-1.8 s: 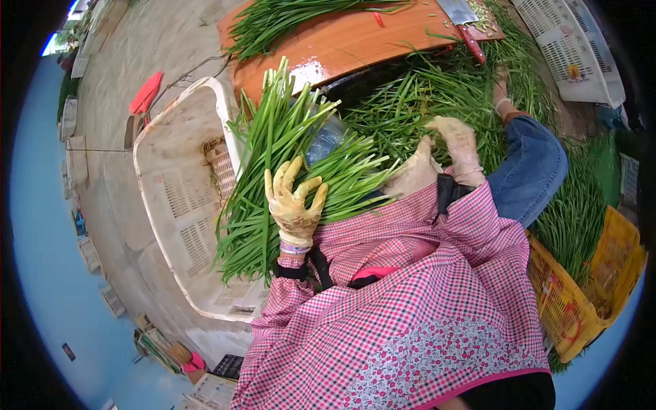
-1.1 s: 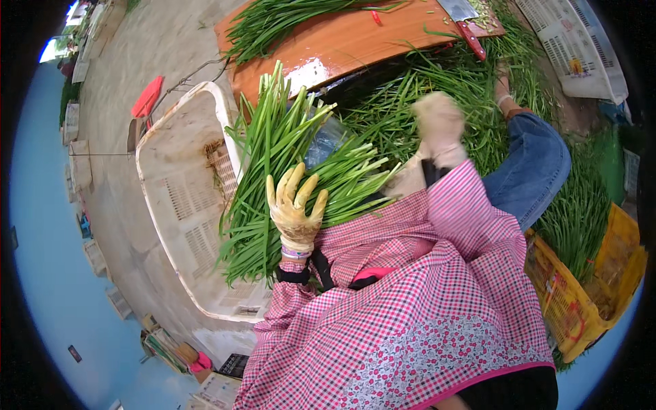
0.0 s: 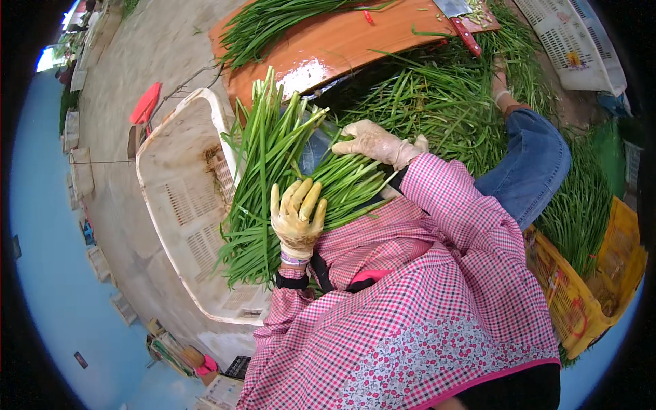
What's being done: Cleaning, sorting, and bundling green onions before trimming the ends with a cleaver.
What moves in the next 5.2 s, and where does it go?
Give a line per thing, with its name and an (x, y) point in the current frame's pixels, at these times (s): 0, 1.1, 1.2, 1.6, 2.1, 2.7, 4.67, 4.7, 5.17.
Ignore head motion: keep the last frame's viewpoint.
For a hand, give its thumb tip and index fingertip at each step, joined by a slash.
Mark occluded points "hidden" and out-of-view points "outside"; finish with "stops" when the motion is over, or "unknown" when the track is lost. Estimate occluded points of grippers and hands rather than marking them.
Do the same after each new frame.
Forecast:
left hand: (323, 199)/(318, 183) (321, 192)/(310, 166) (323, 193)/(311, 167) (319, 188)/(307, 169) (309, 181)/(300, 178) (318, 197)/(306, 170) (296, 176)/(293, 172) (295, 176)/(293, 172) (287, 179)/(286, 174)
right hand: (338, 152)/(342, 147) (372, 184)/(371, 176) (359, 174)/(363, 161) (344, 170)/(351, 157) (349, 176)/(360, 162) (335, 205)/(342, 200) (358, 161)/(359, 157) (354, 162)/(358, 158) (330, 178)/(340, 176)

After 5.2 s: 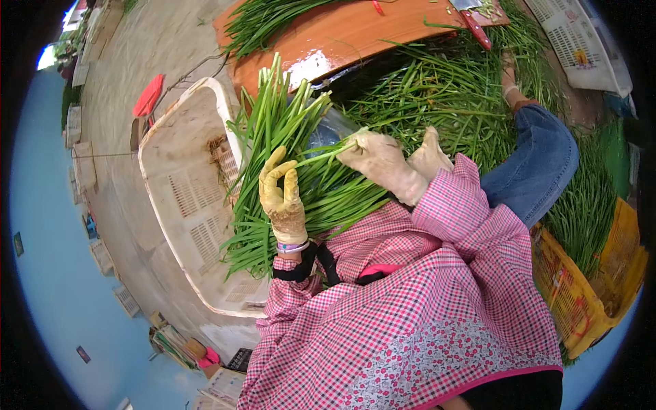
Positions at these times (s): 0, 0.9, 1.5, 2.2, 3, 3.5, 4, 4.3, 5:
left hand: (294, 168)/(293, 163) (319, 193)/(302, 180) (300, 178)/(294, 178) (300, 178)/(294, 179) (277, 178)/(278, 177) (276, 177)/(277, 176) (294, 175)/(289, 174) (302, 172)/(293, 159) (312, 175)/(298, 162)
right hand: (338, 168)/(348, 166) (341, 178)/(340, 161) (352, 213)/(353, 219) (367, 179)/(367, 183) (366, 158)/(369, 159) (332, 164)/(334, 152) (381, 178)/(387, 184) (391, 170)/(390, 175) (342, 163)/(350, 151)

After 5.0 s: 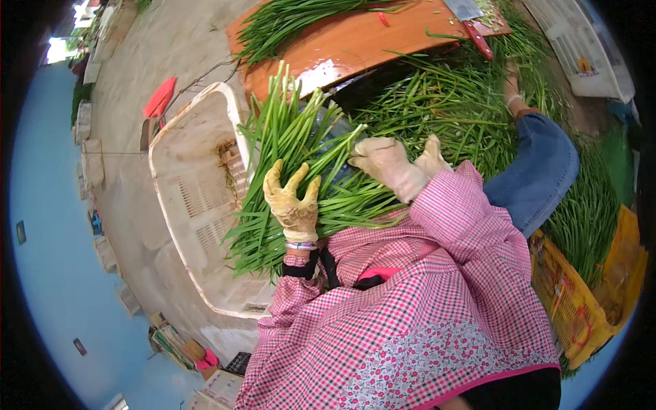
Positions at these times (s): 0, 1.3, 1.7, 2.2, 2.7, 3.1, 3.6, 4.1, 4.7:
bunch of green onions: (297, 172) (287, 181) (287, 175) (281, 177) (283, 175) (282, 174) (285, 172) (297, 175) (301, 168)
left hand: (317, 180)/(304, 167) (300, 188)/(293, 174) (297, 178)/(291, 168) (277, 168)/(278, 161) (268, 166)/(270, 160) (295, 168)/(288, 158) (293, 165)/(291, 160) (291, 169)/(287, 164) (311, 164)/(284, 136)
right hand: (346, 169)/(355, 158) (305, 165)/(323, 158) (317, 166)/(328, 177) (314, 149)/(317, 162) (330, 186)/(322, 178) (306, 153)/(314, 149) (320, 187)/(331, 184) (415, 105)/(423, 91) (318, 129)/(320, 111)

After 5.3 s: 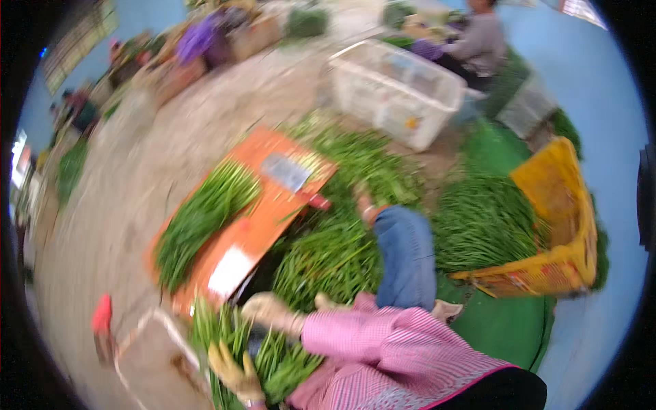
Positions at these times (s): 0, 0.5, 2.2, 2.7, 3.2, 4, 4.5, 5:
left hand: (246, 355)/(219, 341) (241, 354)/(224, 340) (233, 353)/(218, 343) (243, 356)/(228, 346) (244, 354)/(227, 346) (246, 353)/(229, 344) (271, 370)/(254, 360) (233, 349)/(218, 345)
right hand: (242, 313)/(246, 313) (262, 309)/(256, 306) (272, 283)/(276, 275) (316, 237)/(321, 237) (245, 326)/(246, 323) (267, 292)/(263, 295) (267, 337)/(267, 335) (233, 335)/(235, 334)

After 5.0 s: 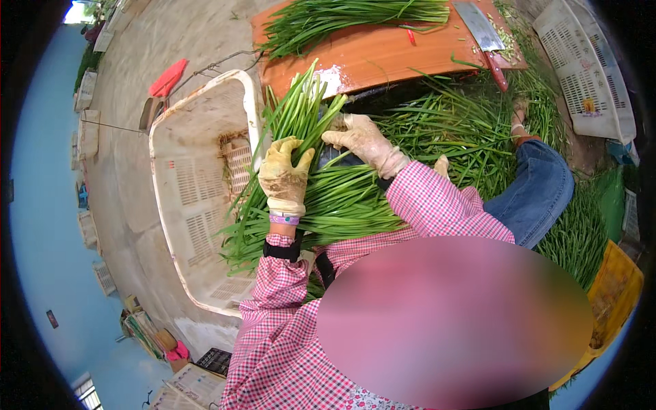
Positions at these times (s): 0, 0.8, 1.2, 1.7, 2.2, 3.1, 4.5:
left hand: (309, 151)/(294, 139) (296, 149)/(289, 142) (276, 148)/(280, 143) (302, 150)/(289, 144) (306, 152)/(292, 146) (334, 217)/(337, 195) (335, 189)/(330, 172)
right hand: (323, 137)/(323, 137) (350, 111)/(348, 113) (323, 121)/(328, 125) (350, 130)/(354, 134) (375, 114)/(371, 120) (354, 134)/(347, 123) (392, 134)/(391, 129)

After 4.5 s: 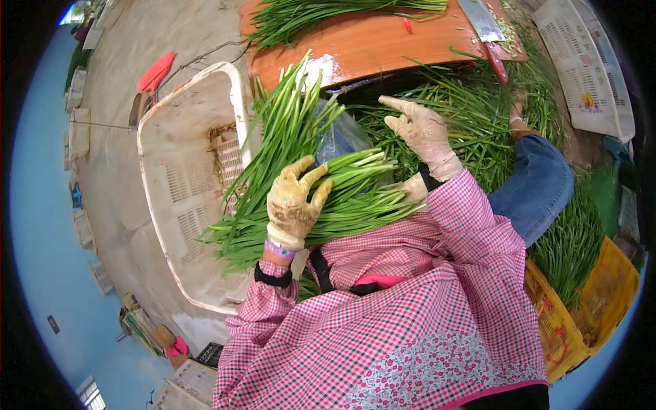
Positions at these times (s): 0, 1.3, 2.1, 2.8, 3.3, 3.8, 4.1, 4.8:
left hand: (327, 185)/(322, 167) (315, 166)/(310, 150) (318, 166)/(312, 163) (316, 162)/(310, 160) (316, 163)/(310, 162) (315, 163)/(310, 161) (316, 166)/(310, 155) (306, 171)/(297, 150)
right hand: (386, 126)/(386, 121) (362, 164)/(363, 164) (375, 125)/(372, 116) (356, 150)/(352, 123) (470, 106)/(493, 99) (378, 104)/(374, 103) (513, 118)/(504, 116) (324, 121)/(328, 113)

